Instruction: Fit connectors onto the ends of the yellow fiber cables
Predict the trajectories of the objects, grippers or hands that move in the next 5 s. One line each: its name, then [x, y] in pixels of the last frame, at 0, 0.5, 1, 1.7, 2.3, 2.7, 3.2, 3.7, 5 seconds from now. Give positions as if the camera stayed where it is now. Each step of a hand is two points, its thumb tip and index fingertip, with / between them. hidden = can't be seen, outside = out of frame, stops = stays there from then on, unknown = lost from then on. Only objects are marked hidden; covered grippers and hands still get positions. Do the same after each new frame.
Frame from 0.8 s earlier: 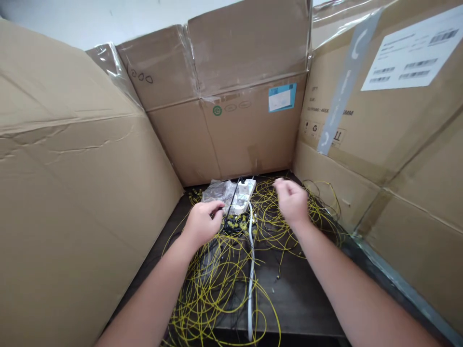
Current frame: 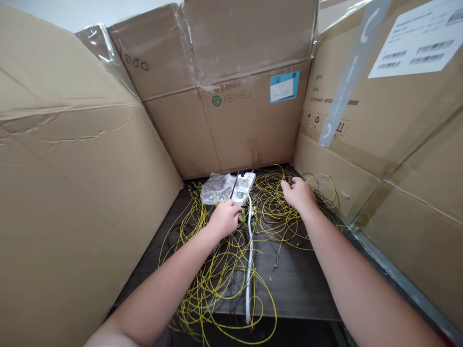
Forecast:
yellow fiber cable: hidden hidden hidden hidden [188, 198] [192, 196] [235, 209] [236, 220] [233, 217]
small black connector: hidden hidden hidden hidden hidden hidden [233, 208] [237, 218] [230, 216]
left hand: [239, 213]/[244, 212] [240, 215]/[241, 217] [190, 194]/[190, 191] [191, 189]/[189, 191] [188, 188]/[186, 189] [194, 191]/[191, 189] [232, 212]/[237, 210] [234, 219]/[240, 220] [233, 217]/[236, 217]
right hand: [284, 182]/[290, 180] [286, 182]/[292, 179] [275, 186]/[280, 191] [274, 189]/[277, 193] [270, 190]/[275, 194] [265, 191]/[268, 191] [240, 210]/[235, 209] [236, 223]/[243, 230] [235, 213]/[239, 221]

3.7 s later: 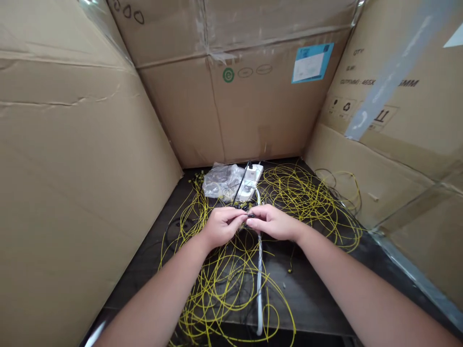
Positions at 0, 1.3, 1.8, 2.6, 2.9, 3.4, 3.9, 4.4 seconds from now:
yellow fiber cable: [246, 218] [241, 214] [243, 212] [251, 196] [239, 210] [264, 189] [241, 208] [244, 209]
small black connector: [247, 216] [238, 212] [240, 211] [230, 203] [237, 210] [226, 200] [236, 208] [240, 210]
left hand: [245, 217]/[250, 217] [241, 214]/[244, 213] [241, 216]/[246, 214] [230, 208]/[236, 202] [236, 216]/[245, 210] [229, 204]/[232, 198] [235, 213]/[242, 206] [238, 216]/[245, 210]
right hand: [246, 222]/[254, 229] [244, 210]/[247, 218] [245, 210]/[253, 220] [262, 194]/[264, 193] [239, 213]/[238, 213] [285, 177]/[281, 183] [244, 210]/[245, 198] [245, 214]/[249, 217]

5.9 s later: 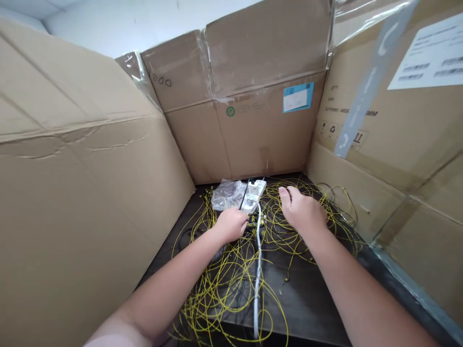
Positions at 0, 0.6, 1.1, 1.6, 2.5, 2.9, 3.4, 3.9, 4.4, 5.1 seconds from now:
yellow fiber cable: hidden hidden hidden hidden [249, 221] [246, 230] [246, 229] [243, 226] [241, 217] [239, 222]
small black connector: hidden hidden hidden hidden [249, 225] [246, 232] [246, 226] [242, 224] [233, 218] [238, 221]
left hand: [247, 222]/[246, 224] [202, 195]/[203, 198] [206, 196]/[202, 195] [201, 185]/[201, 189] [250, 229]/[248, 231] [249, 238]/[249, 241] [247, 233]/[248, 231] [242, 228]/[243, 230] [233, 217]/[235, 222] [238, 221]/[240, 228]
right hand: [283, 189]/[288, 189] [281, 189]/[293, 184] [274, 194]/[285, 191] [272, 196]/[282, 194] [252, 221]/[243, 215] [248, 228]/[246, 231] [247, 224]/[245, 223] [244, 222]/[245, 225] [249, 220]/[247, 219] [242, 224]/[240, 220]

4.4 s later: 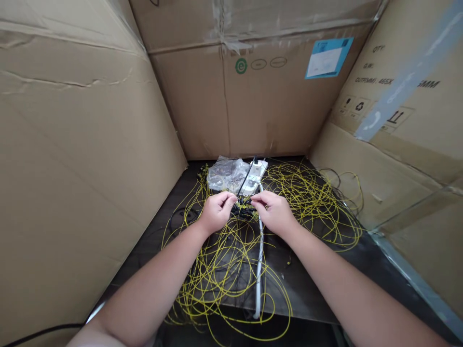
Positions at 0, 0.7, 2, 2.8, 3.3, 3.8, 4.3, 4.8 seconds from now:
yellow fiber cable: [244, 200] [242, 205] [252, 198] [245, 204] [275, 186] [260, 224] [294, 181] [276, 195]
small black connector: [234, 200] [240, 203] [236, 198] [242, 203] [226, 191] [240, 205] [229, 193] [233, 197]
left hand: [235, 199]/[236, 205] [242, 203]/[242, 212] [237, 200]/[240, 199] [240, 208]/[247, 201] [227, 193]/[230, 190] [240, 209]/[247, 205] [230, 196]/[234, 193] [234, 200]/[239, 197]
right hand: [253, 203]/[249, 202] [247, 207]/[243, 203] [265, 202]/[266, 210] [250, 207]/[241, 200] [307, 174]/[305, 178] [240, 213]/[240, 207] [289, 174]/[284, 184] [279, 184]/[272, 181]

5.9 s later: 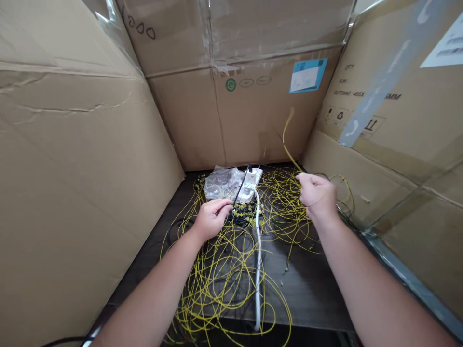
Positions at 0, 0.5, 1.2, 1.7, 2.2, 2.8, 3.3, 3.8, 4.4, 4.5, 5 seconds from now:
yellow fiber cable: hidden hidden hidden hidden [191, 189] [192, 182] [254, 216] [254, 222] [244, 204] [245, 211] [247, 215]
small black connector: [229, 205] [250, 217] hidden hidden hidden hidden hidden hidden hidden hidden hidden
small black connector: hidden hidden hidden hidden hidden hidden hidden [249, 220] [236, 202] [242, 209] [246, 214]
left hand: [231, 208]/[235, 206] [251, 218]/[251, 218] [194, 180]/[196, 182] [197, 191]/[193, 190] [192, 179]/[192, 182] [192, 180]/[190, 175] [255, 221]/[261, 218] [252, 226]/[256, 216] [238, 207]/[242, 198] [241, 212]/[248, 201] [242, 215]/[251, 209]

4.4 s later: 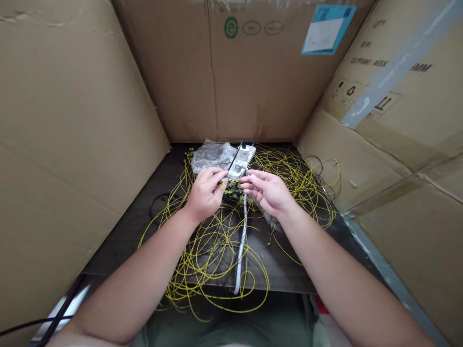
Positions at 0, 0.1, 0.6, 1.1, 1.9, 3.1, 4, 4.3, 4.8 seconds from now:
yellow fiber cable: [233, 181] [233, 189] [235, 193] [231, 191] [230, 188] [234, 194] [232, 194] [238, 183] [268, 178]
small black connector: [224, 179] [230, 186] [234, 192] [229, 189] [225, 187] [233, 189] [232, 189] [221, 183] [223, 184]
left hand: [225, 184]/[231, 175] [229, 189]/[237, 179] [229, 193]/[240, 187] [232, 190]/[238, 190] [230, 186]/[223, 201] [228, 195]/[239, 183] [230, 194]/[242, 188] [226, 183]/[231, 180] [226, 186]/[232, 182]
right hand: [250, 177]/[249, 173] [245, 178]/[244, 176] [238, 179]/[231, 184] [234, 188]/[231, 185] [239, 188]/[233, 186] [238, 190]/[238, 196] [237, 190]/[239, 196] [255, 177]/[255, 184] [299, 162]/[306, 170]

